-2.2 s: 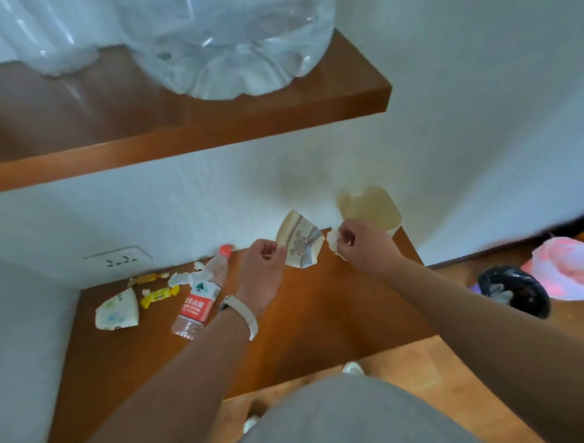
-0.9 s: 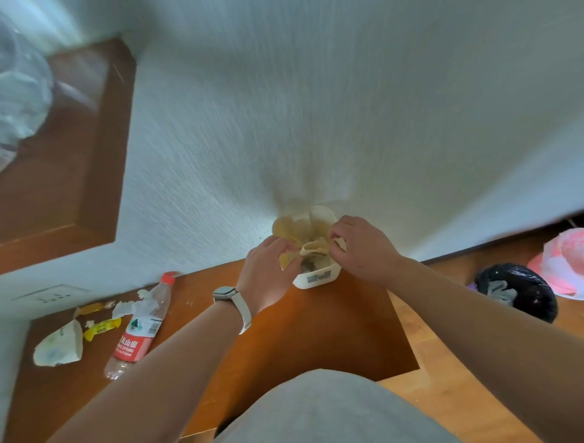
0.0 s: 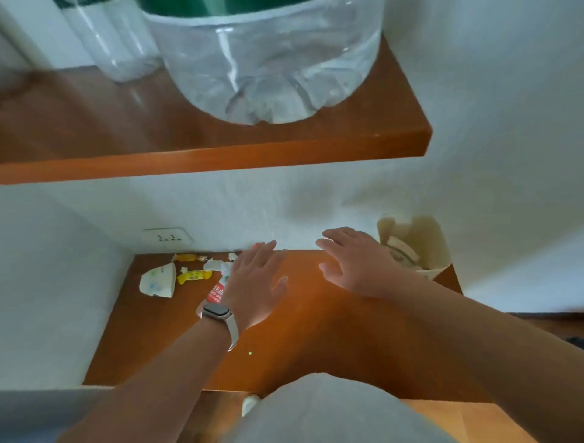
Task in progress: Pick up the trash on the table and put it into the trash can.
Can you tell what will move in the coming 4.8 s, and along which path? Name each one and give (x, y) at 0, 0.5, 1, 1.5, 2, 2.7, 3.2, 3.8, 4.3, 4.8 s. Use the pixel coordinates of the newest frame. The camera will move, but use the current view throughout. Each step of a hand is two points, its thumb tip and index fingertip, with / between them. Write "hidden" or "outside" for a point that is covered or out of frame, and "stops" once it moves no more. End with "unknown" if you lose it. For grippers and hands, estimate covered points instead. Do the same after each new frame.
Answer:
flattened white paper cup with green and blue print: (159, 281) (159, 281) (159, 281) (148, 273) (148, 280) (141, 278) (142, 270) (228, 261) (373, 233) (417, 239)
yellow candy wrapper: (194, 275) (194, 275) (194, 275) (184, 277) (185, 286) (172, 275) (185, 268) (271, 266) (415, 234) (449, 220)
left hand: (286, 278)/(283, 251) (157, 302)/(157, 284) (144, 297)/(143, 282) (144, 285)/(137, 278) (135, 287)/(134, 291) (129, 287)/(126, 287) (126, 280)/(124, 279) (216, 267)/(209, 266) (355, 236)/(354, 239) (400, 240)/(397, 237)
right hand: (322, 264)/(319, 242) (200, 292)/(203, 273) (180, 291)/(192, 275) (182, 283)/(187, 272) (186, 288)/(189, 280) (177, 278)/(179, 268) (188, 275)/(193, 262) (275, 275)/(277, 268) (416, 243)/(415, 236) (444, 233)/(448, 231)

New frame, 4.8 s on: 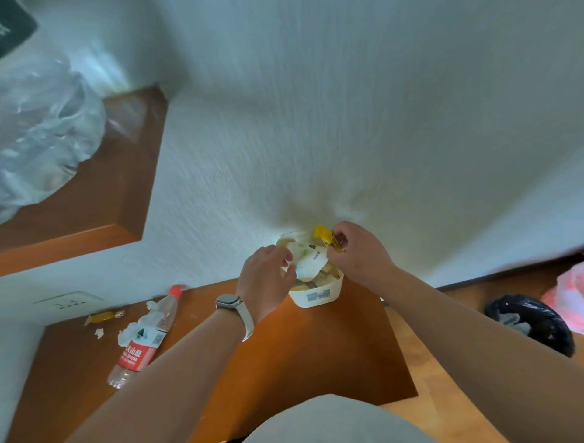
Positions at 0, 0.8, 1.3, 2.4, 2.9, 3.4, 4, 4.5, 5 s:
flattened white paper cup with green and blue print: (308, 258) (314, 276) stops
yellow candy wrapper: (327, 236) (328, 254) hidden (330, 261) stops
orange candy wrapper: (103, 317) (103, 317) (103, 317) (103, 317) (103, 317) (107, 316) (105, 325) (97, 327) (144, 304)
tiny white paper scrap: (99, 333) (99, 333) (99, 333) (99, 333) (99, 333) (104, 331) (102, 336) (119, 327) (141, 313)
small crumpled white paper scrap: (151, 305) (151, 305) (151, 305) (151, 305) (150, 318) (149, 330) (140, 318) (144, 311) (198, 296)
left hand: (292, 263)/(289, 260) (293, 278)/(295, 268) (232, 298)/(226, 271) (74, 366)/(76, 348) (96, 341)/(94, 321) (99, 332)/(99, 317) (97, 336)/(98, 333) (89, 334)/(91, 324) (138, 313)/(141, 304)
right hand: (330, 247)/(334, 244) (324, 257)/(324, 250) (258, 280)/(256, 261) (101, 349)/(113, 326) (124, 336)/(147, 306) (136, 337)/(138, 318) (122, 326)/(128, 316) (123, 321)/(128, 315) (175, 302)/(185, 294)

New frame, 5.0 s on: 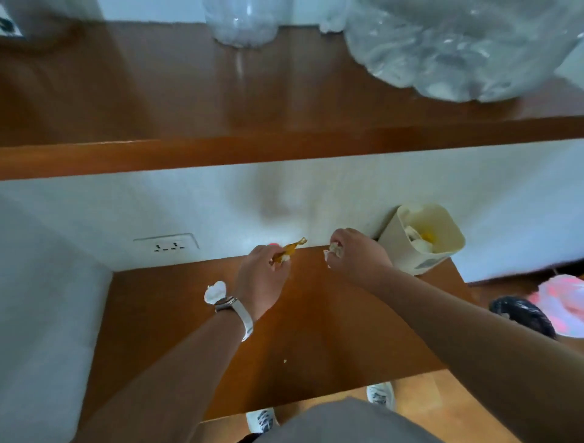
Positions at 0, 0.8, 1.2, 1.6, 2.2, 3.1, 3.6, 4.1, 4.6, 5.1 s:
orange candy wrapper: (287, 249) (448, 216) (431, 216) (416, 243) (427, 248) stops
tiny white paper scrap: (286, 258) (446, 224) (429, 224) (421, 237) hidden hidden hidden hidden hidden hidden
small crumpled white paper scrap: (332, 249) (483, 218) (462, 206) (432, 210) (442, 224) hidden hidden hidden hidden hidden
crumpled white tissue: (215, 292) (215, 292) (215, 292) (215, 292) (215, 292) (215, 292) (215, 292) (222, 293) (225, 298) (299, 262)
plastic water bottle with red cap and label: (253, 292) (253, 292) (253, 292) (253, 292) (253, 292) (253, 292) (253, 292) (252, 293) (263, 295) (331, 268)
left hand: (288, 256)/(285, 249) (450, 224)/(441, 217) (433, 224)/(424, 218) (424, 238)/(414, 231) (443, 241)/(427, 226) (317, 287)/(306, 268) (210, 305)/(200, 291) (222, 299)/(218, 287) (220, 299)/(222, 297) (298, 265)/(300, 262)
right hand: (327, 249)/(331, 244) (496, 220)/(498, 219) (472, 207)/(468, 201) (445, 207)/(437, 197) (465, 223)/(456, 218) (357, 268)/(345, 254) (264, 300)/(255, 276) (241, 284)/(268, 277) (249, 292)/(272, 286) (320, 270)/(336, 254)

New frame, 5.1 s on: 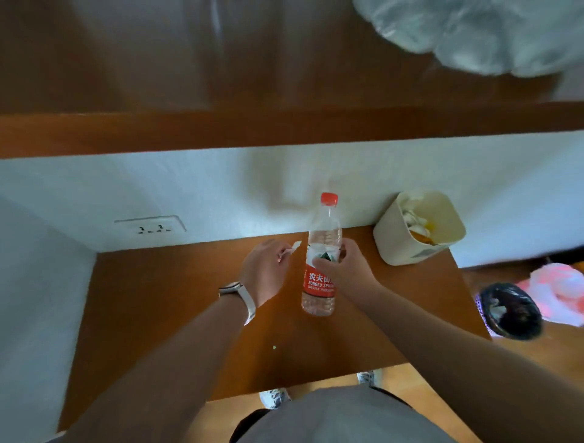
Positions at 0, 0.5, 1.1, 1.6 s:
crumpled white tissue: (291, 248) (389, 216) (431, 211) hidden
plastic water bottle with red cap and label: (323, 257) (436, 218) (500, 182) (473, 190)
left hand: (289, 253)/(291, 248) (387, 217)/(391, 218) (433, 209)/(430, 207) (461, 212)/(450, 187)
right hand: (312, 258)/(329, 242) (430, 216)/(446, 202) (494, 187)/(508, 167) (466, 204)/(472, 175)

